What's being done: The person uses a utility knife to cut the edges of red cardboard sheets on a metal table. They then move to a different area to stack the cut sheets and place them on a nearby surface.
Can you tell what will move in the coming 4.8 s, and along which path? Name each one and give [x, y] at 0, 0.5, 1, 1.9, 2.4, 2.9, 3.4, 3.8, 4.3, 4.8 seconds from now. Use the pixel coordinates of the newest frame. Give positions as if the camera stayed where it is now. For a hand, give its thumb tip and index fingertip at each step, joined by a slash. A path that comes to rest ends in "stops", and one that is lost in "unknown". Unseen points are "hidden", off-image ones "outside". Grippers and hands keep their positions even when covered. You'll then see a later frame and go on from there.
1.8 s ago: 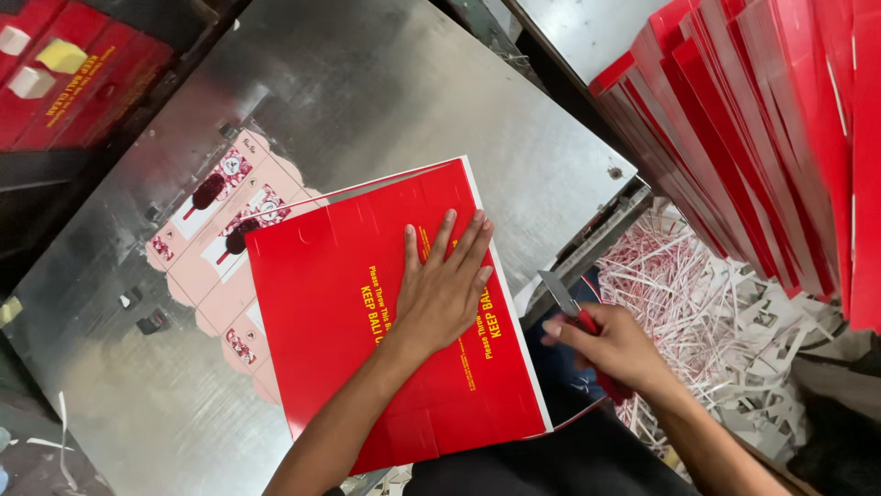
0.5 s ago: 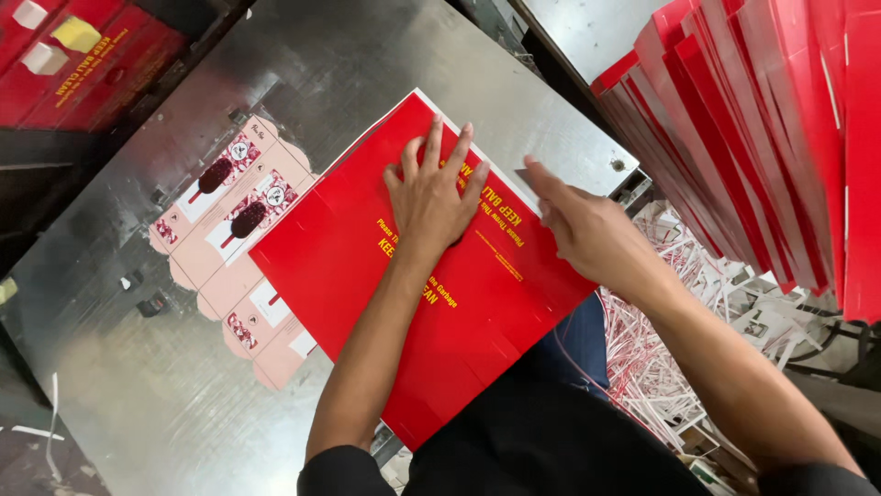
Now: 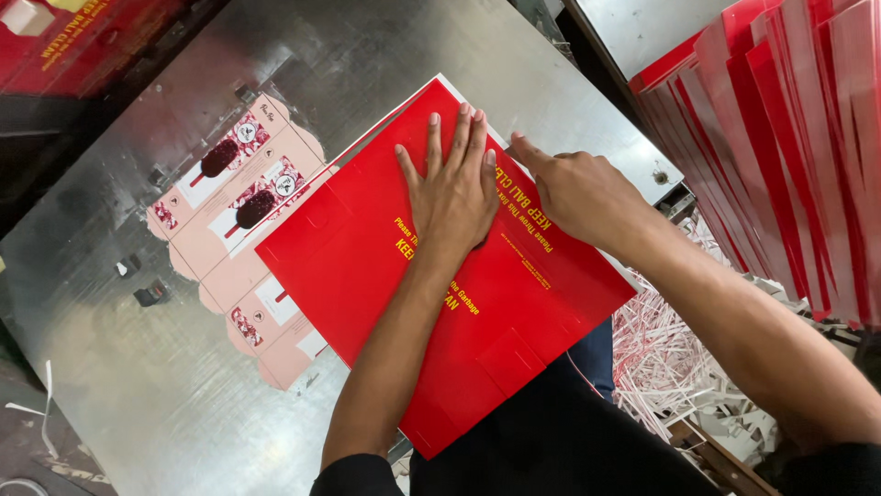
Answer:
red printed cardboard sheet: [440, 269] [436, 266] [431, 257] [421, 242] [417, 244] [414, 241] [412, 221] [411, 207] [429, 177] [421, 176]
red utility knife: [598, 231] [589, 220] [581, 210] hidden hidden hidden hidden [645, 211] [638, 210] [634, 207]
left hand: [492, 163]/[484, 123] [497, 163]/[489, 123] [510, 163]/[482, 115] [490, 149]/[483, 109] [503, 152]/[478, 106] [513, 159]/[478, 104] [511, 146]/[474, 84] [509, 151]/[481, 86] [520, 160]/[492, 89] [524, 168]/[490, 85]
right hand: [540, 188]/[517, 162] [543, 207]/[520, 151] [558, 221]/[535, 169] [527, 198]/[515, 147] [541, 212]/[530, 167] [566, 218]/[542, 176] [545, 204]/[534, 167] [618, 163]/[608, 189] [618, 175]/[619, 154] [617, 175]/[615, 147]

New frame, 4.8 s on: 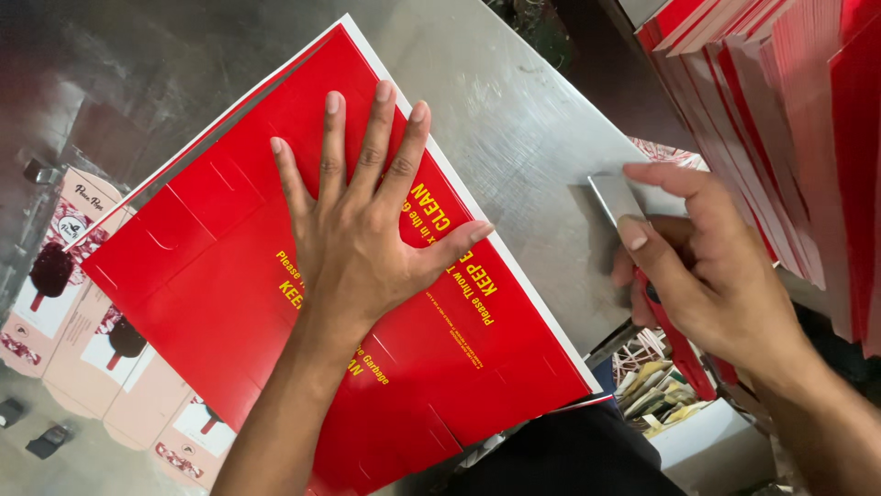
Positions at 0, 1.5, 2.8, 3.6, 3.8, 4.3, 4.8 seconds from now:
red printed cardboard sheet: [344, 289] [310, 290] [298, 281] [392, 402] [418, 384] [469, 432] [428, 481]
red utility knife: [658, 292] [578, 322] [608, 335] [600, 429] [609, 428] [650, 445] [677, 461]
left hand: [495, 240]/[424, 112] [491, 230]/[414, 114] [488, 221]/[398, 95] [164, 484]/[134, 426] [248, 489]/[221, 442] outside/[327, 494] outside
right hand: [632, 241]/[627, 186] [548, 314]/[530, 266] [554, 341]/[529, 274] [557, 423]/[554, 405] [575, 418]/[565, 393] [601, 447]/[602, 424] [644, 454]/[621, 447]

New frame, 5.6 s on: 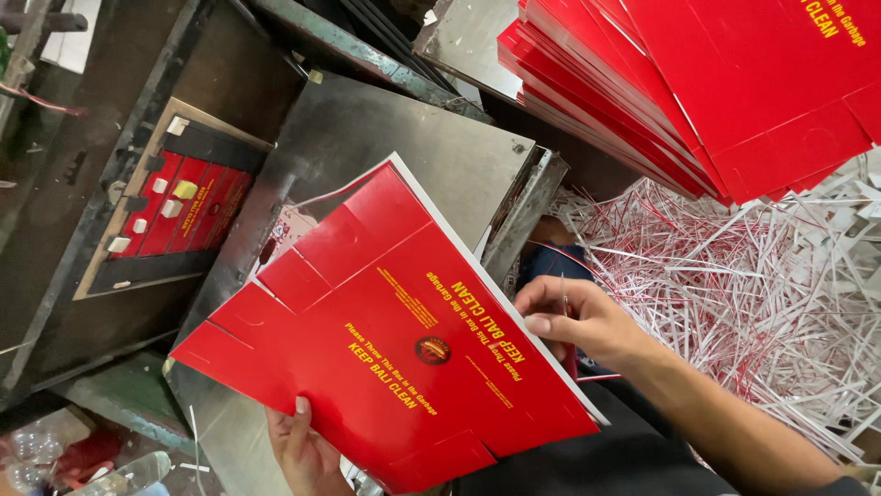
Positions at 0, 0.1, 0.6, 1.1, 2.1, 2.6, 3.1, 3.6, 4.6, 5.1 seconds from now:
red printed cardboard sheet: [385, 335] [388, 341] [397, 364] [398, 370] [358, 326] [382, 332] [380, 330] [373, 332] [365, 336] [364, 334]
red utility knife: [569, 338] [564, 332] [551, 348] [551, 336] [597, 268] [474, 254] [393, 217] [402, 217] [418, 237] [427, 250]
left hand: [300, 402]/[274, 373] [303, 408]/[275, 376] [305, 411]/[281, 380] [302, 419]/[278, 384] [297, 390]/[288, 377] [348, 238]/[348, 216] [360, 235]/[364, 215] [361, 235]/[359, 215] [368, 230]/[354, 216] [378, 229]/[357, 216]
right hand: [532, 329]/[519, 326] [520, 323]/[522, 331] [508, 327]/[507, 335] [507, 321]/[504, 324] [599, 197]/[570, 214] [430, 251]/[413, 234] [362, 221]/[363, 224] [376, 229]/[390, 218] [382, 248]/[405, 251] [390, 248]/[410, 247]

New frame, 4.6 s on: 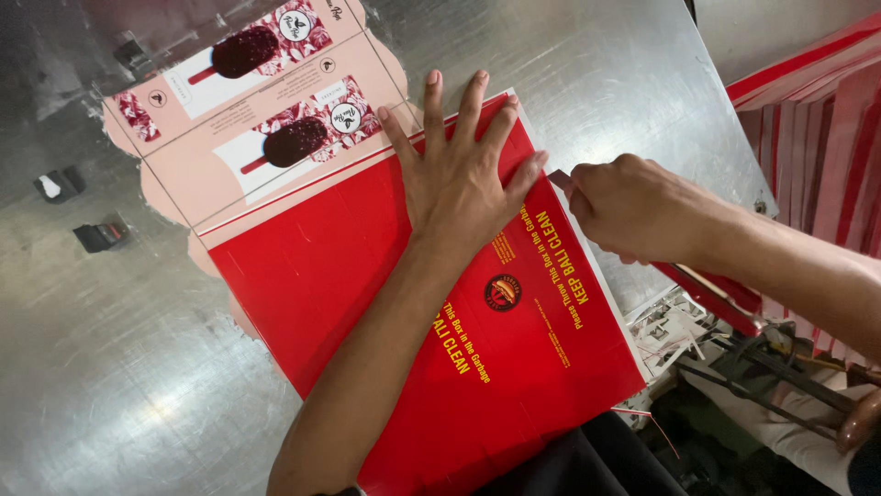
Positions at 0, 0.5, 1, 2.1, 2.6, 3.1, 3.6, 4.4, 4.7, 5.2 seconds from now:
red printed cardboard sheet: [440, 314] [439, 308] [439, 302] [421, 241] [421, 238] [451, 218] [461, 208] [427, 175] [424, 179] [420, 181]
red utility knife: [658, 255] [637, 268] [658, 300] [653, 253] [659, 289] [677, 285] [658, 322] [652, 264] [653, 266] [657, 284]
left hand: [540, 162]/[510, 109] [548, 167]/[513, 112] [553, 166]/[516, 112] [568, 151]/[518, 39] [569, 151]/[516, 39] [573, 170]/[514, 42] [605, 216]/[581, 104] [601, 204]/[586, 83] stops
right hand: [557, 212]/[580, 235] [558, 214]/[577, 225] [579, 250]/[595, 258] [580, 201]/[599, 222] [596, 244]/[609, 254] [626, 233]/[619, 264] [624, 312]/[621, 280] [623, 259]/[612, 222] [620, 258]/[607, 213] [609, 263]/[625, 272]

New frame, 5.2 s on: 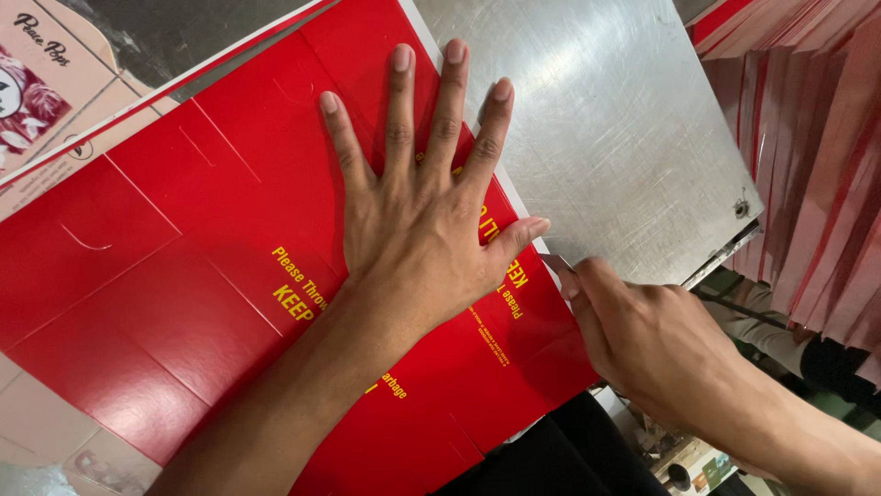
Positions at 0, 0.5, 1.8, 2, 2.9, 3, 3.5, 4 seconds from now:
red printed cardboard sheet: [303, 269] [297, 269] [298, 269] [308, 282] [471, 358] [474, 352] [445, 336] [446, 335]
red utility knife: [626, 331] [618, 331] [672, 353] [684, 381] [643, 438] [638, 433] [621, 411] [627, 389]
left hand: [551, 234]/[507, 84] [549, 237]/[505, 87] [550, 240]/[508, 86] [548, 244]/[503, 96] [581, 468]/[613, 450] [567, 456]/[603, 446] [525, 430]/[578, 403] [533, 426]/[574, 398]
right hand: [568, 307]/[589, 312] [562, 298]/[580, 306] [629, 289]/[612, 320] [637, 346]/[661, 390] [608, 419]/[604, 433] [603, 416]/[593, 428] [587, 396]/[575, 405] [584, 382]/[580, 388]

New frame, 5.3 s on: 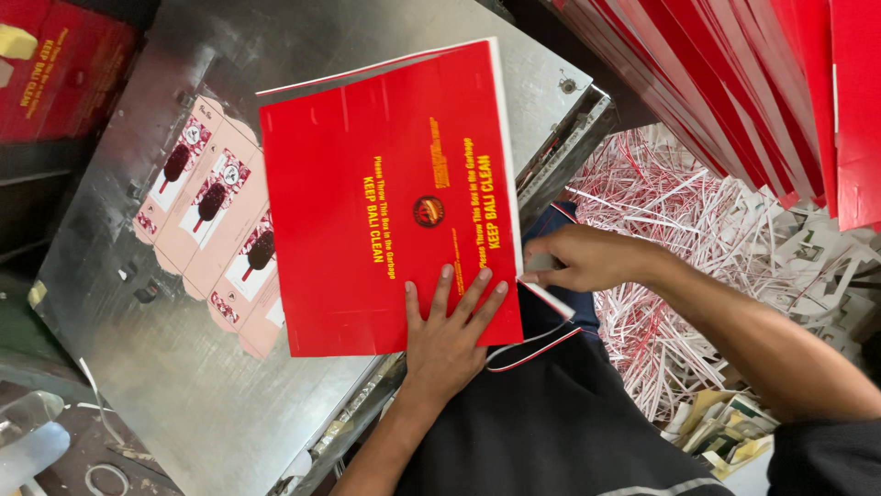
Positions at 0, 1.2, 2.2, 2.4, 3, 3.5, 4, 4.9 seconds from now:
red printed cardboard sheet: [392, 214] [418, 138] [384, 130] [373, 132] [345, 138] [342, 141] [335, 137] [344, 139]
red utility knife: [571, 265] [525, 276] [431, 238] [435, 240] [432, 222] [468, 222] [460, 220] [473, 223]
left hand: [486, 330]/[509, 293] [375, 227]/[347, 171] [355, 208]/[343, 159] [350, 209]/[341, 160] [355, 255]/[307, 192] [350, 257]/[305, 191] [340, 255]/[300, 192] [346, 252]/[306, 191]
right hand: [530, 289]/[526, 284] [498, 286]/[461, 252] [435, 254]/[380, 250] [440, 255]/[387, 251] [440, 242]/[384, 242] [476, 233]/[412, 244] [463, 237]/[409, 226] [488, 234]/[418, 240]

